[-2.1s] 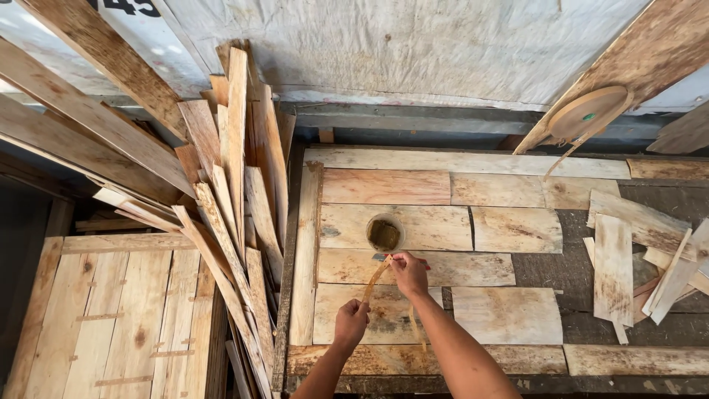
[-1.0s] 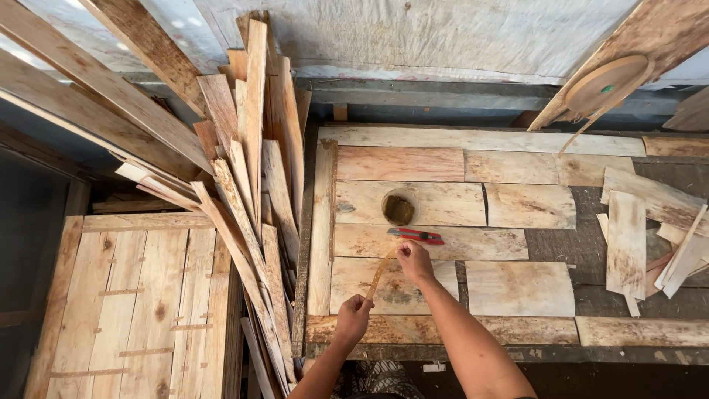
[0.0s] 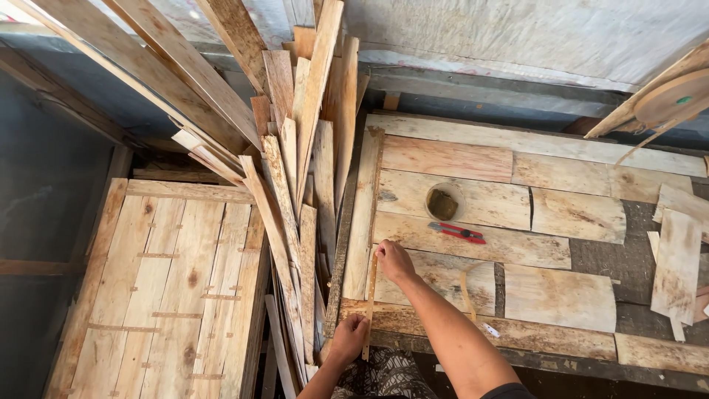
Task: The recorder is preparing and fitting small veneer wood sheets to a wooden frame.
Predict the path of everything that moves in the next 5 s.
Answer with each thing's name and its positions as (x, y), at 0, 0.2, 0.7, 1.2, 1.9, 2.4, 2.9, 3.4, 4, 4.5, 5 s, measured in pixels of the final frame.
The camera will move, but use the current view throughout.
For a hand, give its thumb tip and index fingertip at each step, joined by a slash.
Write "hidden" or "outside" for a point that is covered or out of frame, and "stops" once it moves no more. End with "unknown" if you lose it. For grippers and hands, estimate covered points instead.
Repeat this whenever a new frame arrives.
left hand: (367, 319)/(368, 326) (366, 319)/(367, 326) (365, 317)/(365, 325) (363, 318)/(364, 327) (361, 322)/(361, 328) (361, 322)/(360, 328) (359, 320)/(357, 325) (358, 318)/(356, 324) (359, 320)/(355, 326) (352, 305)/(358, 277) (349, 304)/(357, 277)

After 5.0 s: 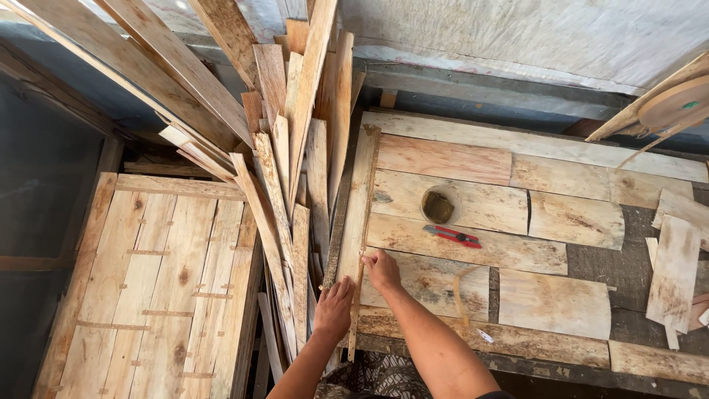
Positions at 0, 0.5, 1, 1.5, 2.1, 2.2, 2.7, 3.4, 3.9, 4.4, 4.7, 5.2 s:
right hand: (362, 257)/(374, 262) (363, 264)/(374, 264) (363, 263)/(375, 265) (361, 264)/(375, 266) (359, 255)/(374, 263) (359, 254)/(374, 262) (357, 262)/(373, 264) (354, 276)/(370, 264) (353, 288)/(367, 271) (352, 309)/(369, 277) (360, 309)/(371, 283) (361, 305)/(373, 283)

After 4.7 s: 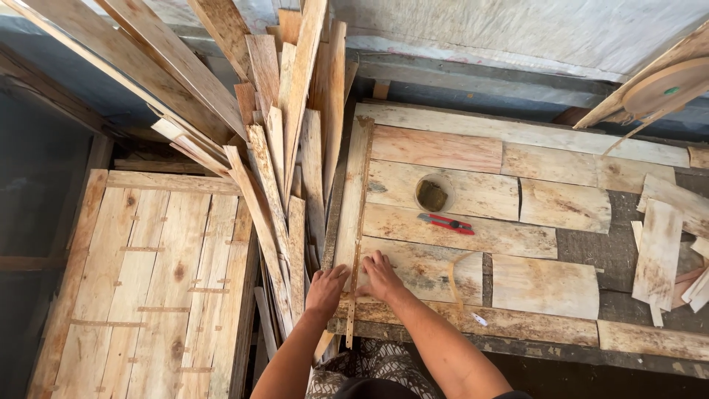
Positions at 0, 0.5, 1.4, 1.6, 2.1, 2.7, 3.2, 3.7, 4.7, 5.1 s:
long brown paper tape strip: (353, 285) (357, 281) (362, 284) (364, 281) (365, 288) (365, 291) (368, 280) (362, 267) stops
small clear plastic cup: (433, 194) (433, 194) (433, 194) (433, 194) (433, 194) (433, 194) (433, 194) (433, 194) (430, 197) (394, 226)
left hand: (333, 289)/(348, 269) (342, 288)/(349, 271) (342, 289)/(350, 271) (345, 289)/(351, 269) (345, 289)/(346, 284) (365, 327)/(361, 338) (380, 322)/(377, 330) (343, 291)/(342, 298) (339, 272)/(337, 277) (341, 272)/(339, 276)
right hand: (356, 297)/(366, 271) (357, 293)/(368, 271) (353, 306)/(369, 264) (355, 305)/(369, 265) (357, 301)/(370, 271) (357, 302)/(372, 270) (361, 302)/(378, 266) (363, 304)/(375, 266) (421, 223)/(429, 211) (395, 247)/(400, 242)

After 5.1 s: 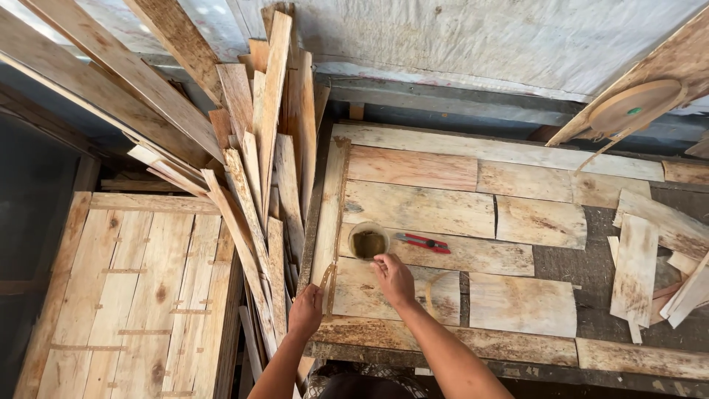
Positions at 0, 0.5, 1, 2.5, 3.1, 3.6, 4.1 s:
right hand: (371, 263)/(377, 258) (359, 265)/(372, 243) (344, 291)/(348, 275) (348, 323)/(334, 298) (351, 321)/(340, 295) (338, 297)/(347, 284) (334, 312)/(346, 280)

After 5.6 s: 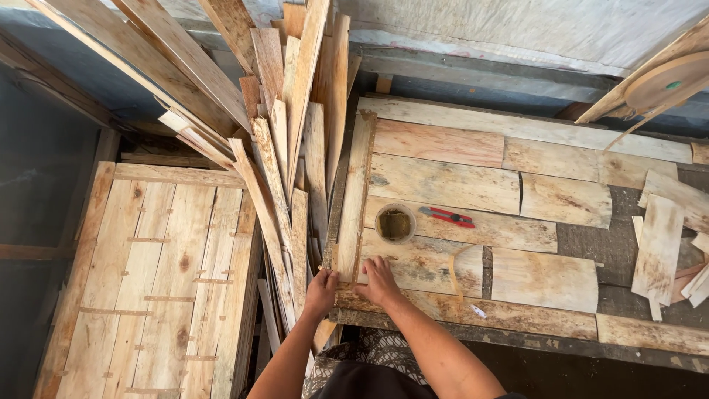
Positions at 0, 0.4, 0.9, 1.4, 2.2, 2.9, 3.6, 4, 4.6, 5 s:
short brown paper tape piece: hidden (360, 273) (377, 267) (397, 237) (395, 234) (393, 241) (364, 265) (346, 280) stops
small clear plastic cup: (394, 224) (394, 224) (394, 224) (394, 224) (399, 226) (402, 223) (407, 208) stops
left hand: (335, 272)/(336, 278) (352, 284)/(347, 286) (366, 276)/(361, 281) (390, 248)/(383, 256) (391, 241)/(385, 256) (389, 248)/(383, 263) (333, 273)/(333, 276) (340, 286)/(338, 289) (346, 291)/(345, 295) (345, 291)/(344, 297)
right hand: (351, 292)/(365, 273) (367, 274)/(364, 260) (387, 265)/(387, 260) (416, 237)/(427, 225) (393, 234)/(420, 210) (403, 222)/(419, 217) (369, 255)/(370, 257) (353, 278)/(361, 272) (352, 277)/(366, 270) (347, 276)/(363, 268)

